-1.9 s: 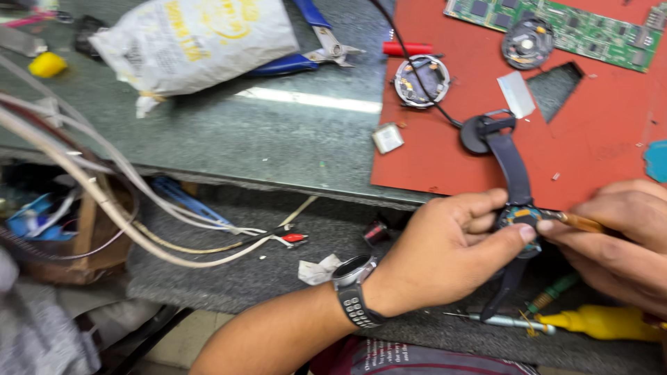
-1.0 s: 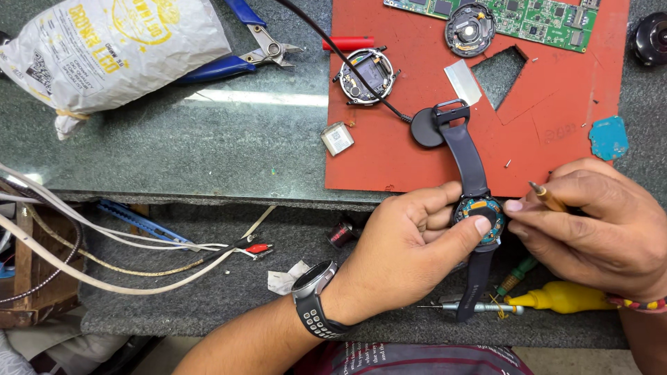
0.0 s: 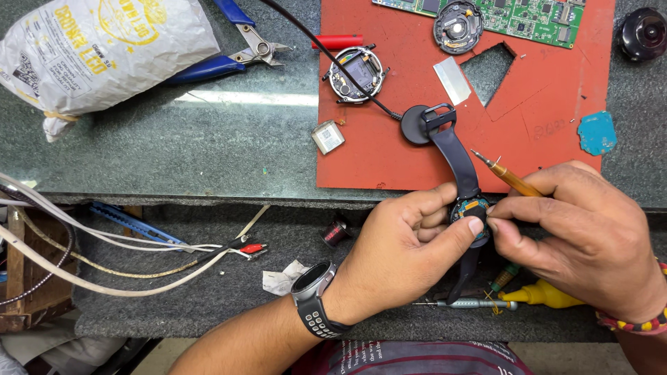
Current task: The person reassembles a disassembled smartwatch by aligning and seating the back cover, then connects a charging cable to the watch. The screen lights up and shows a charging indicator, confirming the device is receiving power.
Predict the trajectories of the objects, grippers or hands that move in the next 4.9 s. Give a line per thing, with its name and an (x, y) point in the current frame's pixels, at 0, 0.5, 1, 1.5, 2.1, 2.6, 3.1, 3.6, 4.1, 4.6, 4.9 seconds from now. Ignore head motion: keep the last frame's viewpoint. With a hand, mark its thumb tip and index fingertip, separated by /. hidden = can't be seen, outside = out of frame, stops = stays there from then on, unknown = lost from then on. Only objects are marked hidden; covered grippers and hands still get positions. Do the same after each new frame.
smartwatch with dark strap: (471, 218) (473, 219) (477, 219) (475, 219) (475, 219) (476, 221) (476, 221) (478, 223) (461, 213) stops
gold precision screwdriver: (523, 185) (528, 180) (530, 184) (538, 197) (531, 196) (532, 191) (533, 196) (541, 184) (619, 177) (582, 259) (571, 258)
left hand: (475, 228)/(491, 200) (474, 228)/(490, 202) (471, 227)/(491, 205) (468, 225)/(488, 202) (468, 226)/(487, 199) (469, 226)/(488, 204) (469, 225)/(488, 196) (475, 239)/(488, 213) (468, 223)/(477, 191) (464, 221)/(462, 214) (463, 222)/(463, 213)
right hand: (491, 224)/(499, 205) (490, 227)/(514, 205) (494, 228)/(510, 206) (505, 227)/(507, 211) (504, 232)/(504, 212) (499, 226)/(508, 209) (503, 227)/(503, 212) (502, 226)/(511, 208) (592, 245)/(601, 209) (587, 278)/(624, 258) (568, 282)/(606, 259)

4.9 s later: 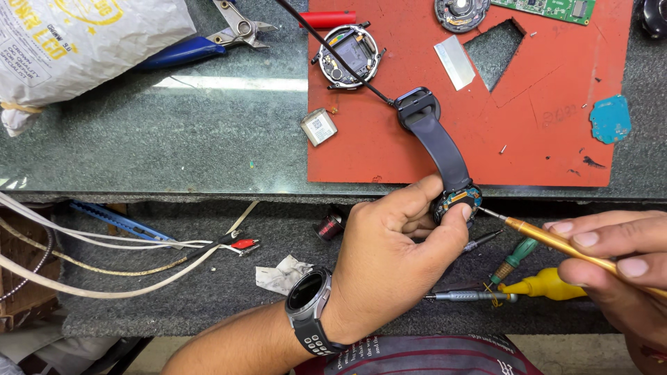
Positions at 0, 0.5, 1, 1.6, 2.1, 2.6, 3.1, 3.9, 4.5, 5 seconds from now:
smartwatch with dark strap: (459, 205) (458, 204) (459, 206) (460, 203) (458, 203) (457, 204) (463, 205) (499, 241) (488, 234) (496, 234)
gold precision screwdriver: (578, 251) (560, 249) (542, 249) (538, 248) (537, 249) (537, 251) (609, 275) (556, 240) (544, 224) (542, 217)
left hand: (465, 216)/(465, 206) (465, 216)/(462, 195) (469, 216)/(457, 210) (465, 217)/(457, 198) (466, 216)/(460, 193) (464, 216)/(460, 191) (461, 220)/(474, 188) (499, 250)/(508, 215) (454, 246)/(494, 185) (464, 249)/(490, 187)
right hand: (574, 275)/(618, 253) (564, 277)/(610, 262) (548, 286)/(585, 265) (569, 278)/(549, 243) (552, 274)/(553, 248) (593, 280)/(555, 247) outside/(620, 248) (515, 252)/(508, 236) (515, 235)/(502, 231) (527, 223)/(500, 221)

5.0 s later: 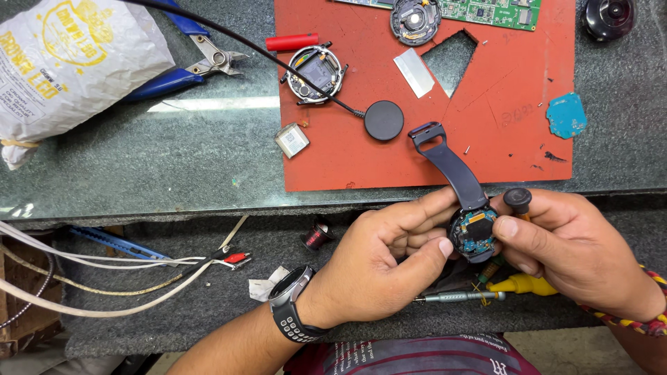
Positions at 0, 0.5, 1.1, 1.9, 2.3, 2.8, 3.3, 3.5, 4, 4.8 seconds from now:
smartwatch with dark strap: (476, 233) (480, 224) (475, 252) (482, 193) (458, 206) (450, 182) (447, 170) (453, 171) (453, 169) (447, 173)
gold precision screwdriver: (522, 214) (544, 222) (550, 283) (549, 212) (508, 209) (521, 210) (525, 177) (562, 114) (570, 98) (591, 60)
round black watch back cover: (415, 21) (415, 21) (415, 21) (415, 21) (415, 21) (415, 21) (415, 21) (415, 21) (415, 21) (484, 137)
left hand: (441, 249)/(461, 188) (452, 249)/(467, 186) (443, 257)/(465, 260) (447, 239)/(449, 159) (449, 231)/(445, 171) (438, 202)/(429, 158) (447, 212)/(438, 167) (449, 209)/(439, 162) (450, 209)/(425, 143) (443, 210)/(425, 150)
right hand: (509, 221)/(485, 220) (511, 229)/(496, 218) (498, 271)/(521, 237) (503, 221)/(510, 176) (482, 210)/(481, 166) (476, 219)/(490, 154) (476, 167)/(502, 128) (523, 129)/(558, 82) (478, 38)/(527, 22) (469, 172)/(498, 97)

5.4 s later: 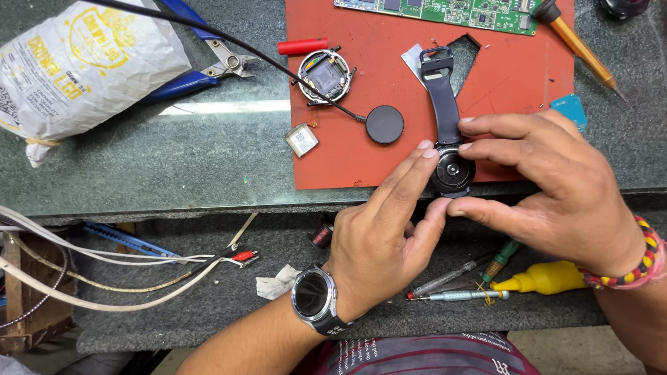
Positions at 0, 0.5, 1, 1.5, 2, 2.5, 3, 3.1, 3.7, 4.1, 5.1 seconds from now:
round black watch back cover: (452, 169) (453, 170) (453, 169) (453, 170) (454, 173) (458, 177) (455, 165) (455, 161) (457, 151) (460, 156) (463, 153)
left hand: (444, 206)/(429, 150) (436, 207)/(427, 152) (424, 186)/(424, 153) (420, 186)/(427, 155) (421, 190)/(435, 167) (420, 198)/(443, 174) (425, 183)/(427, 156) (425, 179)/(427, 151) (436, 193)/(420, 146) (455, 223)/(419, 138) (450, 211)/(449, 169)
right hand: (461, 211)/(472, 148) (489, 189)/(478, 144) (475, 192)/(475, 164) (477, 185)/(481, 155) (475, 197)/(484, 165) (468, 212)/(484, 179) (484, 174)/(486, 155) (483, 167)/(485, 152) (481, 156)/(484, 138) (485, 160)/(490, 147) (474, 163)/(492, 147)

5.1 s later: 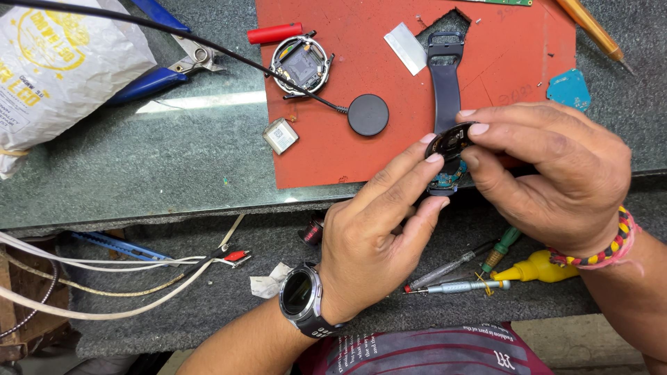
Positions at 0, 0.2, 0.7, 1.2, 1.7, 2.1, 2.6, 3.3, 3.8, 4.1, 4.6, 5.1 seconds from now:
smartwatch with dark strap: (444, 173) (446, 174) (446, 172) (445, 171) (440, 159) stops
round black watch back cover: (450, 141) (448, 144) (461, 145) (461, 151) (459, 161) (462, 163) (457, 159) (456, 155) stops
left hand: (441, 202)/(438, 157) (442, 205)/(440, 160) (443, 202)/(442, 165) (440, 202)/(442, 163) (443, 205)/(429, 170) (442, 206)/(428, 180) (445, 207)/(434, 189) (443, 205)/(433, 179) (443, 202)/(427, 179) (440, 203)/(428, 174) (439, 204)/(417, 191) (430, 191)/(432, 163)
right hand: (466, 149)/(484, 131) (460, 150)/(471, 130) (465, 161)/(479, 146) (461, 177)/(466, 159) (468, 170)/(457, 160) (477, 170)/(461, 163) (481, 175)/(467, 166) (491, 186)/(468, 166) (474, 186)/(466, 164) (469, 187)/(462, 168) (472, 193)/(467, 169) (476, 188)/(469, 165)

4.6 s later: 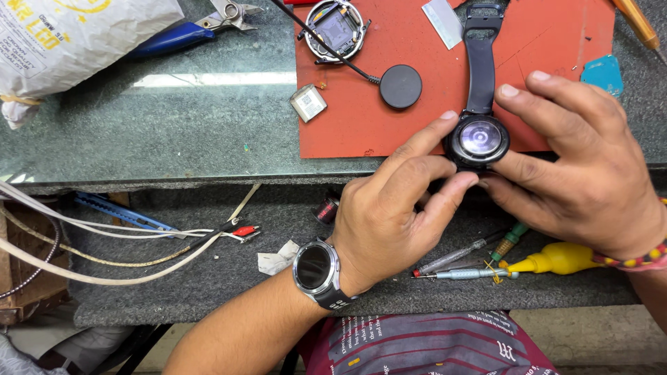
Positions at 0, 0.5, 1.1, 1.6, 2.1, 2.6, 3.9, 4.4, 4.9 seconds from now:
left hand: (464, 186)/(444, 170) (458, 171)/(466, 141) (456, 163)/(459, 133) (456, 162)/(459, 133) (457, 161)/(460, 131) (457, 158)/(463, 130) (454, 183)/(458, 131) (476, 195)/(442, 190) (485, 180)/(447, 182)
right hand: (490, 181)/(489, 156) (493, 177)/(491, 153) (490, 171)/(491, 150) (490, 173)/(491, 147) (489, 170)/(494, 146) (478, 148)/(492, 127) (511, 148)/(498, 138) (502, 153)/(494, 138) (509, 153)/(495, 135)

